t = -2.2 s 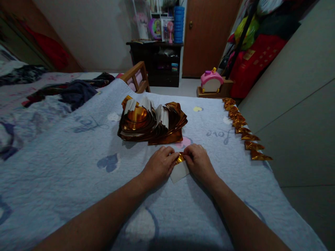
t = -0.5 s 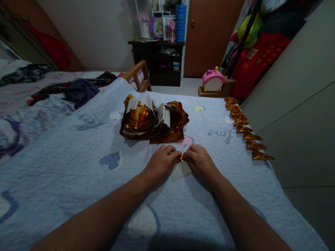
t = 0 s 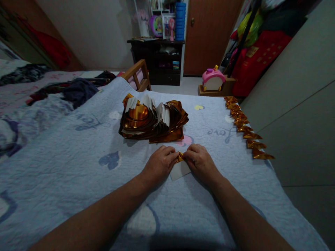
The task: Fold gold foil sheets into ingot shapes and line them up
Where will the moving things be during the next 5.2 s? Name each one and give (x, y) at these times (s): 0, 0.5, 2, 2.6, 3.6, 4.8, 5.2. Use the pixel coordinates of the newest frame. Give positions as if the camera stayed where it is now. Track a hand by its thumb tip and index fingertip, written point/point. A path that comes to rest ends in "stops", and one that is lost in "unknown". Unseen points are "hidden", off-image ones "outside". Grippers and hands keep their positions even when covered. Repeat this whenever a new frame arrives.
right hand: (184, 155)/(183, 159) (182, 157)/(182, 160) (181, 159)/(181, 161) (185, 160)/(181, 162) (192, 161)/(181, 158) stops

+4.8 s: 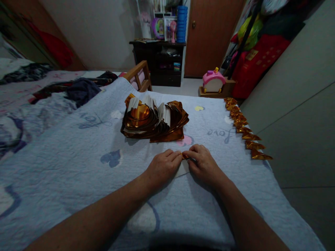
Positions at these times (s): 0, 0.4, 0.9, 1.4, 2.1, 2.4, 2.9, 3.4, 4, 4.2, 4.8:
gold foil sheet with white backing: (184, 164) (183, 164) (184, 163) (183, 163) (180, 162) (177, 165) (179, 167) (176, 162) (174, 162) stops
left hand: (179, 161)/(183, 158) (178, 162)/(181, 160) (179, 163)/(181, 160) (179, 160)/(184, 158) (177, 159)/(183, 148) (180, 157)/(183, 151) (184, 157)/(184, 151) (176, 152)/(180, 152) (176, 149)/(177, 151) (177, 150)/(178, 151) (174, 155)/(175, 158)
right hand: (191, 160)/(182, 156) (190, 161)/(180, 157) (195, 165)/(185, 160) (196, 158)/(193, 162) (190, 155)/(187, 157) (188, 159)/(184, 159) (182, 155)/(185, 154) (188, 158)/(184, 153) (173, 176)/(171, 160) (179, 168)/(174, 164) (175, 164)/(175, 167)

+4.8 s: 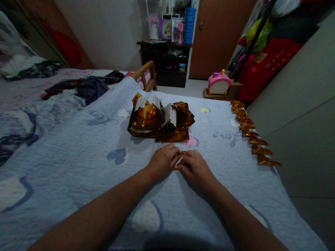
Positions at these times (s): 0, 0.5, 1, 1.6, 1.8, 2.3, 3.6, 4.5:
left hand: (179, 156)/(179, 159) (177, 162)/(178, 160) (176, 165)/(179, 161) (175, 166)/(178, 162) (176, 167)/(179, 161) (175, 167)/(179, 161) (175, 166)/(178, 161) (179, 165)/(186, 154)
right hand: (180, 165)/(179, 168) (179, 163)/(180, 164) (179, 162)/(179, 164) (180, 162)/(180, 163) (181, 161)/(179, 163) (181, 160)/(180, 163) (184, 163)/(183, 153) (190, 157)/(193, 156)

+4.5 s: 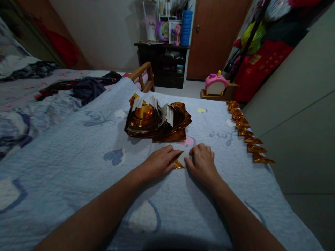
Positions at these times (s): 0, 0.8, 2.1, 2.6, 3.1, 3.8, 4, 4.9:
left hand: (176, 165)/(183, 154) (177, 166)/(183, 154) (178, 166)/(184, 157) (179, 165)/(184, 161) stops
right hand: (187, 157)/(190, 156) (188, 157)/(187, 152) (187, 158)/(181, 158) (186, 158)/(180, 157) (188, 158)/(185, 159) (188, 158)/(182, 158) stops

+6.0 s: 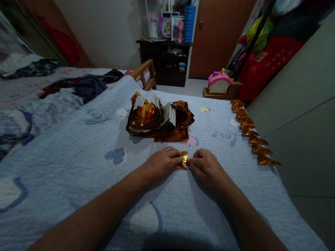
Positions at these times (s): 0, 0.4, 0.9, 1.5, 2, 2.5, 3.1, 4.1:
left hand: (181, 168)/(185, 161) (181, 167)/(185, 162) (184, 167)/(187, 164) (182, 166)/(184, 164) (180, 164)/(178, 164) (176, 170)/(179, 166) (179, 168)/(183, 168) (182, 170)/(186, 168)
right hand: (191, 164)/(185, 165) (193, 169)/(186, 170) (190, 156)/(185, 150) (189, 157)/(186, 155) (190, 161)/(187, 164) (190, 169)/(190, 166) (193, 169)/(186, 169) (187, 171)/(185, 169)

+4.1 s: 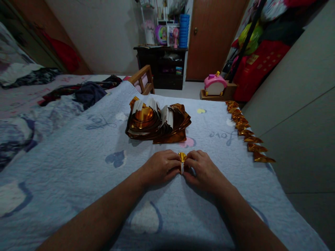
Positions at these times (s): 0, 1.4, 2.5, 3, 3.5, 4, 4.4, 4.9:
left hand: (180, 170)/(185, 168) (175, 162)/(173, 163) (174, 157)/(171, 160) (179, 162)/(184, 161) (180, 159)/(179, 160) (177, 162)/(177, 159) (175, 161)/(175, 161) (172, 161)/(173, 161)
right hand: (186, 171)/(183, 169) (189, 162)/(187, 164) (188, 157)/(190, 162) (189, 157)/(190, 160) (183, 158)/(187, 158) (182, 158)/(187, 156) (186, 158)/(191, 152) (193, 157)/(194, 151)

